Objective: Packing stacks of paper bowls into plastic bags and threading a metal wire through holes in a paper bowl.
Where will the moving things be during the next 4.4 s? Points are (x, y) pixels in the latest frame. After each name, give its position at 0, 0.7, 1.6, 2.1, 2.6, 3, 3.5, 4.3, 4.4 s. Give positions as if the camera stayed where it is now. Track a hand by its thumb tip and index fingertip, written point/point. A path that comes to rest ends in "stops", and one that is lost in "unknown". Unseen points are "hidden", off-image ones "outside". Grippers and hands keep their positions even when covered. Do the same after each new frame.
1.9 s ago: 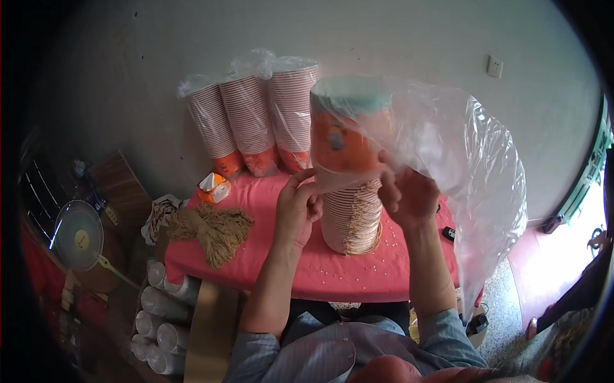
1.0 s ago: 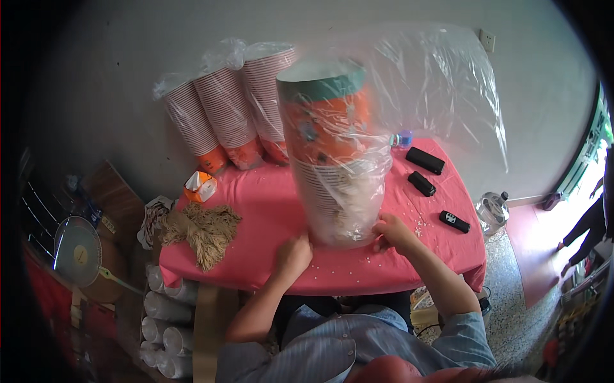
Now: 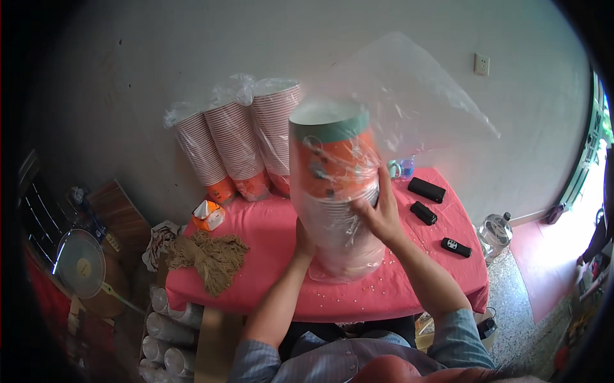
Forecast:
stack of orange paper bowls with rope handles: (338, 191) (337, 193) (336, 195) (335, 193) (341, 193) (343, 193) (331, 192) (338, 203) (339, 205)
clear plastic bag: (369, 144) (342, 143) (340, 176) (341, 184) (347, 188) (345, 191) (334, 190) (338, 203) (339, 205)
left hand: (320, 215)/(315, 202) (296, 237)/(292, 220) (323, 217)/(311, 193) (317, 212)/(311, 196) (303, 214)/(320, 211) (305, 221)/(322, 223) (272, 146)/(280, 131) (296, 86)/(318, 89) (293, 96)/(319, 101)
right hand: (351, 203)/(380, 157) (383, 221)/(407, 170) unknown

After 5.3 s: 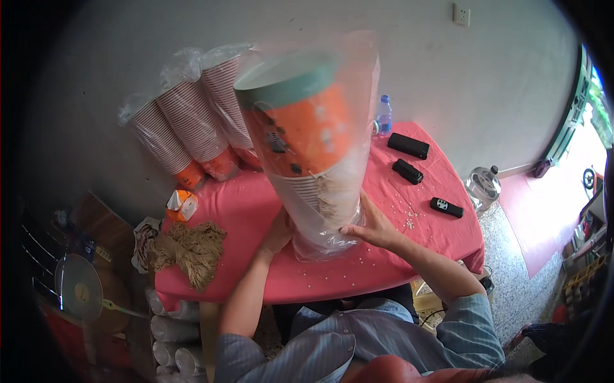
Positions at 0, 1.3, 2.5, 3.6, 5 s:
stack of orange paper bowls with rope handles: (307, 165) (301, 218) (279, 147) (273, 154) (272, 172)
clear plastic bag: (315, 158) (276, 210) (274, 122) (265, 125) (261, 135)
left hand: (306, 223)/(299, 196) (259, 239)/(288, 221) (175, 70)/(184, 70) unknown
right hand: (342, 232)/(353, 184) (313, 181)/(298, 151) (300, 30)/(305, 31) outside (206, 73)/(234, 52)

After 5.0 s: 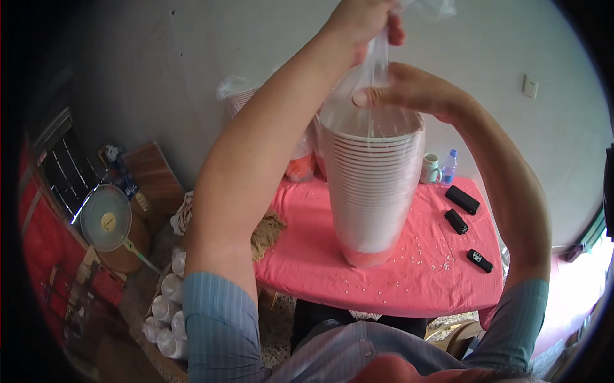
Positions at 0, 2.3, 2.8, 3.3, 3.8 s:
stack of orange paper bowls with rope handles: (372, 182) (363, 187) (361, 185) stops
clear plastic bag: (372, 153) (366, 175) (363, 171) (359, 167) (357, 166)
left hand: outside/(404, 17) (372, 20)/(394, 29) unknown

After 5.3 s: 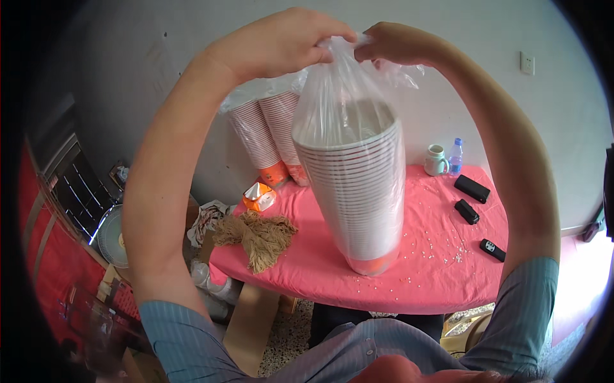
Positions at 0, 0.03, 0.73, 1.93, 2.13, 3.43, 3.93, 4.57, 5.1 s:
stack of orange paper bowls with rope handles: (357, 187) (356, 187) (353, 194) (352, 193) (351, 198) (361, 223) (358, 203) stops
clear plastic bag: (355, 163) (354, 163) (350, 171) (350, 173) (349, 173) (361, 220) (353, 188) (351, 181) (356, 182)
left hand: (330, 56)/(349, 41) (331, 53)/(349, 37) (331, 59)/(349, 49) (322, 63)/(341, 43) (321, 56)/(335, 47) (329, 72)/(349, 52) (335, 96)/(358, 39) (332, 81)/(345, 50) (341, 67)/(345, 58)
right hand: (357, 58)/(363, 58) (354, 55)/(360, 56) (353, 77)/(354, 73) (369, 44)/(363, 45) (383, 58)/(368, 55) (310, 144)/(313, 128) (339, 94)/(320, 79) (358, 95)/(351, 86) (342, 94)/(345, 86)

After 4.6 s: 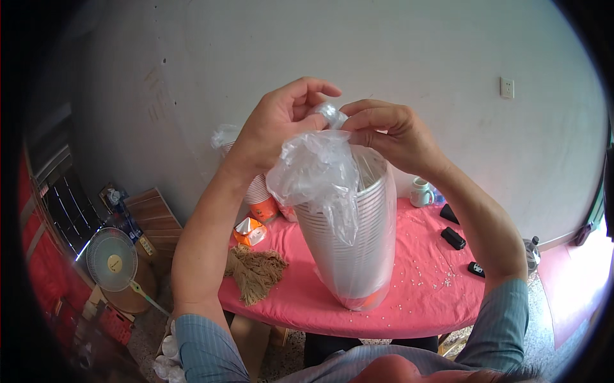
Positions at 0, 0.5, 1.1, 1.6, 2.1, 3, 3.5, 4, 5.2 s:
left hand: (327, 126)/(339, 97) (335, 112)/(339, 103) (321, 123)/(333, 110) (316, 127)/(324, 115) (328, 140)/(331, 123) (317, 132)/(321, 133) (317, 131)/(316, 137) (303, 122)/(305, 131) (308, 213)/(299, 186)
right hand: (350, 138)/(343, 130) (336, 138)/(339, 131) (338, 130)/(348, 132) (341, 151)/(349, 132) (339, 135)/(342, 126) (340, 119)/(331, 120) (325, 133)/(322, 118) (338, 130)/(323, 123) (395, 201)/(383, 205)

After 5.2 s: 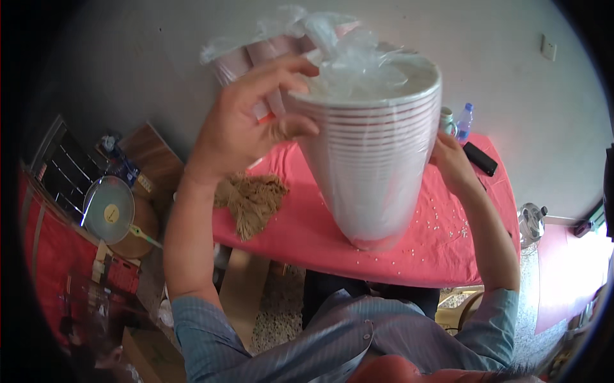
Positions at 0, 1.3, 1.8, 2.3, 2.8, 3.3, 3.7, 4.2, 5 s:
stack of orange paper bowls with rope handles: (369, 153) hidden (136, 243) (169, 265) (196, 275) (213, 279) (210, 282) hidden hidden
clear plastic bag: (368, 139) hidden (131, 240) (165, 265) (193, 275) (213, 279) (210, 282) hidden hidden
right hand: (426, 128)/(409, 129) (395, 159)/(389, 167) (390, 176)/(388, 183) (413, 181)/(410, 185) (428, 208)/(425, 207) (423, 226)/(423, 222) (411, 202)/(410, 197) (414, 195)/(414, 194) (405, 206)/(406, 203)

